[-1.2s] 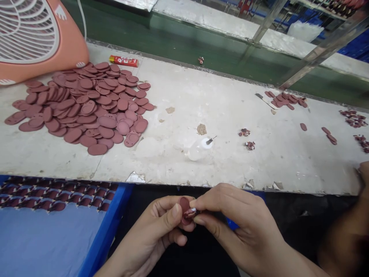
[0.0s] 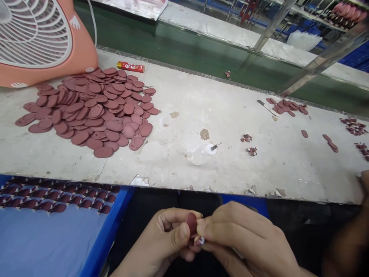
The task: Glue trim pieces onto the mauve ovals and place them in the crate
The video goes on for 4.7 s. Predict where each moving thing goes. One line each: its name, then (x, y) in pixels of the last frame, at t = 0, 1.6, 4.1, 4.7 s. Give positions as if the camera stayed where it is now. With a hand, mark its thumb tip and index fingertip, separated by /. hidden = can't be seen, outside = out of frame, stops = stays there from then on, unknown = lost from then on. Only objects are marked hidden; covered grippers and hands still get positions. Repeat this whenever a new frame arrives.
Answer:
clear needle-tip glue bottle: (204, 155) (204, 155) (204, 155) (220, 172)
mauve oval base: (191, 225) (182, 236) hidden outside
small red-and-white trim piece: (198, 241) (196, 251) hidden outside
left hand: (197, 224)/(204, 229) (191, 258)/(189, 219) (45, 206)/(38, 204) (119, 174)/(127, 190)
right hand: (208, 242)/(194, 238) (221, 241)/(214, 227) (207, 189)/(224, 179) (201, 173)/(206, 165)

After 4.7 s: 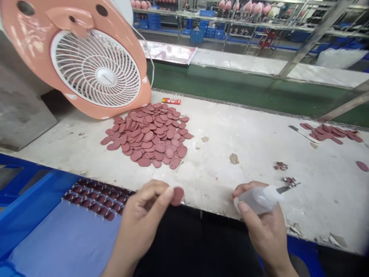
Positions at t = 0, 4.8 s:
clear needle-tip glue bottle: (259, 200) (235, 173)
right hand: (239, 197)/(242, 190) (230, 185)/(231, 162)

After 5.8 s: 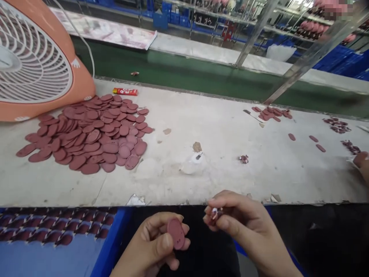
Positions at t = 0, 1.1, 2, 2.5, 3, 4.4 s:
mauve oval base: (176, 234) (178, 230) (175, 241) (175, 247) (174, 253) (172, 229)
small red-and-white trim piece: (215, 215) (186, 230) (183, 257) (183, 268) outside (177, 236)
left hand: (177, 232)/(180, 219) (181, 228)/(182, 228) (179, 243)/(183, 243) unknown
right hand: (217, 220)/(213, 209) (189, 237)/(182, 229) (188, 261)/(175, 253) unknown

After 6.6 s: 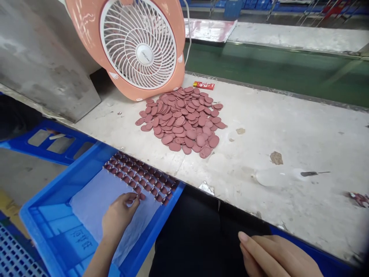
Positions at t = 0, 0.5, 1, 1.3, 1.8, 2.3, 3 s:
clear needle-tip glue bottle: (277, 177) (277, 177) (277, 177) (277, 177) (305, 231) (315, 254) (300, 257)
mauve oval base: hidden hidden hidden hidden (257, 218) (287, 253) (281, 273)

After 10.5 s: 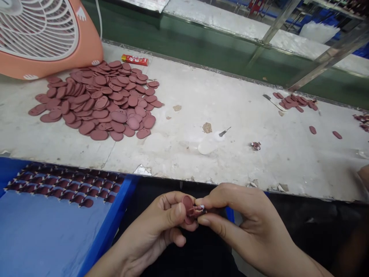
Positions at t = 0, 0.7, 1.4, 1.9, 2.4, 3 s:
small red-and-white trim piece: (197, 211) (193, 216) (192, 214) (191, 214) (191, 212) (187, 215)
right hand: (200, 218)/(199, 216) (199, 224)/(192, 222) unknown

